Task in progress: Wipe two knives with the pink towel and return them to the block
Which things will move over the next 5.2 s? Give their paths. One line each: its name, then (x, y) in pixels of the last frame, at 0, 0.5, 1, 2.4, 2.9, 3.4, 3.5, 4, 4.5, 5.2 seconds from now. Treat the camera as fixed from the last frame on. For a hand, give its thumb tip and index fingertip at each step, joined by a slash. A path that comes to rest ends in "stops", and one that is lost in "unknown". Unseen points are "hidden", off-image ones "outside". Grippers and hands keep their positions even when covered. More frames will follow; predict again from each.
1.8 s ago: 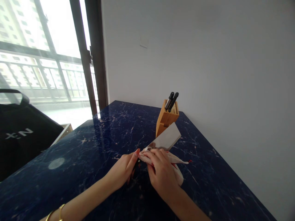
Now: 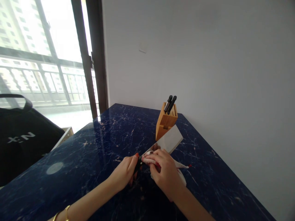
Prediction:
pink patterned towel: (178, 167) (177, 167) (177, 167) (177, 168) (178, 172) (180, 173) (178, 172) (176, 170) (167, 178) (169, 173)
right hand: (153, 163)/(146, 160) (152, 163)/(144, 158) (152, 163)/(146, 161) (149, 164)/(143, 160) (149, 161)/(146, 160) (150, 161)/(149, 164) (149, 160)/(146, 160) (148, 162)/(144, 159) (165, 149)/(163, 145) (169, 148)/(166, 138)

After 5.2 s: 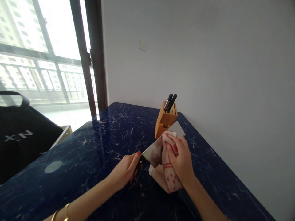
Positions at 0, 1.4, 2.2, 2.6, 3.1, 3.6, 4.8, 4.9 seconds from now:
steel cleaver with black handle: (159, 146) (161, 151) (162, 153) (162, 153) (163, 142) (163, 142) (158, 148) (160, 151)
pink patterned towel: (168, 170) (177, 163) (178, 164) (176, 166) (177, 162) (178, 163) (167, 177) (169, 175)
right hand: (168, 146)/(166, 136) (186, 137)/(185, 130) (184, 138)/(183, 130) (180, 140)/(178, 132) (150, 161)/(145, 154) (151, 160)/(146, 157) (165, 153)/(161, 151) (168, 149)/(164, 146)

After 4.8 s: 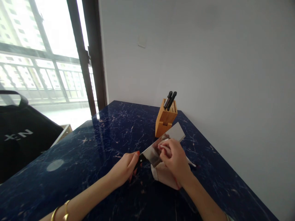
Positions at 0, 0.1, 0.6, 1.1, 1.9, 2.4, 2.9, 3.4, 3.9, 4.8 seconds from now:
steel cleaver with black handle: (158, 145) (160, 148) (160, 149) (156, 147) (160, 149) (160, 149) (161, 139) (164, 142) (162, 139) (158, 137)
pink patterned towel: (166, 174) (169, 172) (174, 164) (166, 170) (174, 164) (172, 168) (181, 159) (178, 161) stops
right hand: (164, 150)/(161, 149) (167, 147)/(164, 143) (178, 138)/(176, 127) (163, 146)/(157, 136) (177, 137)/(173, 130) (173, 139)/(169, 131) (158, 150)/(152, 143) (150, 158)/(144, 157) (153, 161)/(147, 160) (152, 167)/(147, 166)

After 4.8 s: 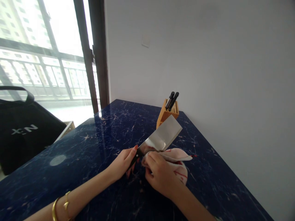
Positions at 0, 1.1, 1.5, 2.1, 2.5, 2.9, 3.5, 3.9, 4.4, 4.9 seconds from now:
steel cleaver with black handle: (159, 138) (158, 141) (159, 144) (160, 148) (161, 148) (161, 148) (159, 144) (161, 149) (162, 151) (164, 153)
pink patterned towel: (177, 162) (169, 177) (176, 172) (177, 170) (179, 165) (179, 166) (175, 168) (177, 167) stops
left hand: (139, 147)/(138, 164) (138, 146)/(139, 163) (138, 147)/(138, 164) (139, 149)/(139, 166) (141, 150)/(140, 167) (142, 149)/(141, 166) (140, 148)/(140, 163) (141, 151)/(141, 168) (144, 154)/(142, 168) (145, 156)/(143, 168)
right hand: (152, 166)/(146, 166) (165, 149)/(161, 145) (177, 140)/(174, 137) (186, 137)/(183, 134) (194, 136)/(193, 133) (192, 136)/(191, 133) (183, 140)/(181, 137) (186, 138)/(184, 136) (187, 137)/(186, 135) (190, 135)/(189, 132)

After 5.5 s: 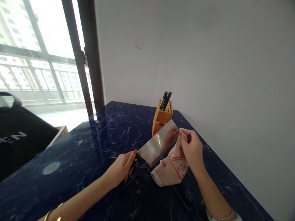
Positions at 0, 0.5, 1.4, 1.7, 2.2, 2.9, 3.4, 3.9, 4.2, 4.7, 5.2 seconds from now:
steel cleaver with black handle: (156, 145) (155, 144) (158, 151) (156, 150) (160, 151) (158, 151) (158, 140) (155, 137) (153, 137) (152, 138) (154, 144)
pink patterned towel: (173, 165) (170, 167) (172, 163) (167, 171) (174, 163) (170, 169) (170, 163) (171, 164) (171, 165) (162, 177) (170, 173)
left hand: (137, 152)/(137, 166) (137, 152)/(137, 166) (141, 155)/(139, 169) (140, 154)/(138, 168) (140, 156)/(139, 169) (140, 155)/(139, 168) (137, 151)/(136, 166) (135, 149)/(135, 164) (133, 148)/(134, 162) (132, 148)/(134, 163) (136, 150)/(136, 167)
right hand: (183, 134)/(182, 131) (176, 139)/(176, 136) (182, 133)/(181, 130) (167, 140)/(165, 137) (187, 131)/(187, 129) (170, 137)/(169, 134) (143, 157)/(137, 157) (145, 159)/(140, 160) (149, 160)/(143, 161) (157, 152)/(153, 153) (174, 138)/(172, 136)

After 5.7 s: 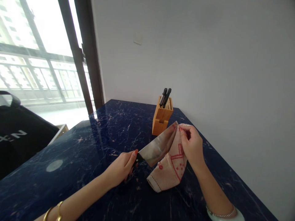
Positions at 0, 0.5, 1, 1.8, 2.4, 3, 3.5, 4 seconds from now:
steel cleaver with black handle: (157, 147) (155, 146) (158, 147) (161, 137) (153, 136) (155, 137) (156, 143) (155, 142)
pink patterned towel: (171, 165) (169, 169) (174, 161) (172, 157) (175, 159) (173, 163) (175, 160) (176, 158)
left hand: (139, 151)/(138, 167) (139, 150)/(138, 167) (139, 152)/(138, 166) (139, 151)/(139, 165) (133, 146)/(134, 162) (138, 149)/(136, 159) (140, 158)/(134, 155) (139, 162)/(135, 155)
right hand: (182, 130)/(180, 128) (170, 134)/(168, 133) (189, 128)/(189, 127) (147, 152)/(142, 154) (154, 148)/(151, 149) (187, 129)/(187, 127) (193, 128)/(194, 126) (197, 128)/(199, 127)

